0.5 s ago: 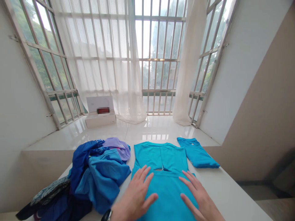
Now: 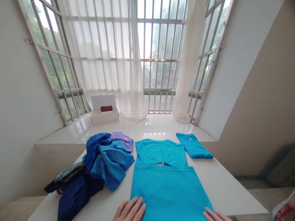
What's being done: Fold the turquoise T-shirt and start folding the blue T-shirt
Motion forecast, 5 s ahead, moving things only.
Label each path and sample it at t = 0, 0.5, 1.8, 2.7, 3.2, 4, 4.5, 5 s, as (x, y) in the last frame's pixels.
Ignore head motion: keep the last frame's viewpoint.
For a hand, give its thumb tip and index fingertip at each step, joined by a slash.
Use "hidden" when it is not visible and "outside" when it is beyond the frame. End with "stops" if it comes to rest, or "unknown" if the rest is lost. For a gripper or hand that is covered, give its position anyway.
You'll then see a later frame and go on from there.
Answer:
turquoise T-shirt: (167, 175) (174, 192) (167, 178) (161, 174) (159, 156) (157, 150) stops

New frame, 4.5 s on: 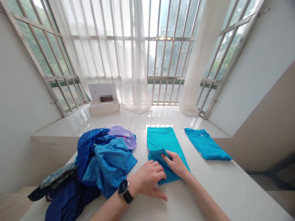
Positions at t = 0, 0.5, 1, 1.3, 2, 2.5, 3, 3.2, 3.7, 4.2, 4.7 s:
turquoise T-shirt: (165, 152) (165, 151) (165, 149) (166, 149) (165, 149) (164, 150) (166, 160) (165, 168) (177, 171) (176, 174) (166, 158)
left hand: (169, 199)/(163, 180) (163, 177)/(162, 179) (161, 167)/(160, 167) unknown
right hand: (162, 153)/(166, 161) (164, 153)/(167, 159) (165, 158)/(162, 155) (159, 165)/(160, 166) (167, 158)/(163, 158) (165, 160)/(167, 149) (160, 173)/(168, 160) (160, 175)/(165, 167) (185, 189)/(192, 175) (180, 193)/(183, 173) (164, 161)/(170, 158)

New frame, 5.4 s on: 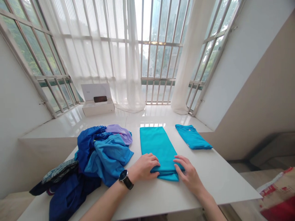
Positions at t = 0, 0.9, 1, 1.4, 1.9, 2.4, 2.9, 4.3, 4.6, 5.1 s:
left hand: (158, 175)/(160, 168) (162, 167)/(162, 164) (162, 165)/(162, 164) (161, 163)/(159, 164) (161, 164)/(160, 164) (160, 165)/(159, 164) (162, 171)/(160, 166) (147, 169)/(149, 165) (147, 170)/(149, 167) (148, 168)/(151, 166)
right hand: (176, 165)/(173, 162) (176, 164)/(179, 168) (175, 165)/(181, 173) (168, 177)/(166, 176) (167, 166)/(168, 170) (169, 166)/(169, 169) (173, 166)/(173, 160) (159, 167)/(158, 168) (161, 169)/(160, 170) (162, 169)/(160, 170)

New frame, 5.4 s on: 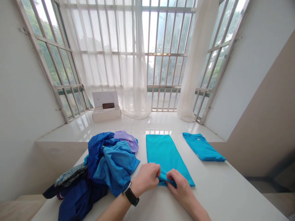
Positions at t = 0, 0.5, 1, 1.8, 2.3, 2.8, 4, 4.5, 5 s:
turquoise T-shirt: (165, 158) (165, 158) (165, 158) (167, 161) (166, 159) (166, 160) (168, 167) (167, 164) (166, 162)
left hand: (154, 178)/(158, 178) (158, 189)/(157, 187) (163, 188)/(160, 183) (164, 186)/(163, 186) (161, 177)/(164, 175) (163, 185)/(162, 182) (158, 188)/(163, 187) (159, 165)/(156, 166) (157, 161)/(154, 164)
right hand: (170, 180)/(168, 182) (173, 187)/(168, 186) (173, 191)/(167, 188) (175, 191)/(169, 186) (180, 183)/(170, 175) (183, 184)/(174, 177) (184, 192)/(177, 186) (177, 167)/(180, 170) (180, 167)/(179, 170)

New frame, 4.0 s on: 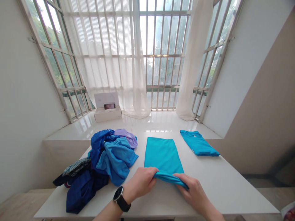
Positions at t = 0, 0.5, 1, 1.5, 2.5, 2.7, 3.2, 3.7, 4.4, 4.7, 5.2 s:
turquoise T-shirt: (163, 160) (163, 158) (163, 156) (163, 156) (163, 155) (163, 155) (162, 155) (161, 153) (168, 157) (161, 152) (158, 154)
left hand: (154, 178)/(158, 177) (156, 159)/(153, 160) (153, 155)/(151, 158) (153, 155)/(151, 156) (149, 152)/(151, 150) (149, 152)/(150, 150) (162, 164)/(162, 154) (156, 159)/(159, 153) (156, 162)/(161, 157) (159, 163)/(155, 163) (161, 174)/(164, 165)
right hand: (177, 181)/(172, 177) (172, 160)/(176, 163) (175, 160)/(175, 163) (174, 162)/(173, 163) (174, 161)/(176, 165) (174, 161)/(176, 164) (173, 159)/(176, 152) (165, 164)/(166, 155) (171, 173)/(172, 166) (175, 161)/(170, 156) (172, 164)/(168, 156)

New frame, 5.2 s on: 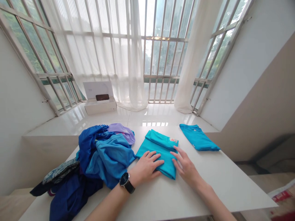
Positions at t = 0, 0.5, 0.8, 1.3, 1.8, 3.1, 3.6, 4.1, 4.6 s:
left hand: (162, 173)/(165, 163) (162, 166)/(165, 156) (154, 163)/(156, 159) (152, 159)/(156, 158) (154, 165)/(158, 163) (148, 152)/(144, 155) (147, 150)/(144, 150) (159, 158)/(156, 158) (158, 167)/(156, 151)
right hand: (173, 161)/(169, 153) (170, 165)/(167, 159) (173, 164)/(169, 159) (170, 168)/(169, 158) (179, 170)/(172, 164) (175, 155)/(176, 154) (174, 153)/(178, 154) (163, 160)/(168, 165) (165, 162)/(164, 155)

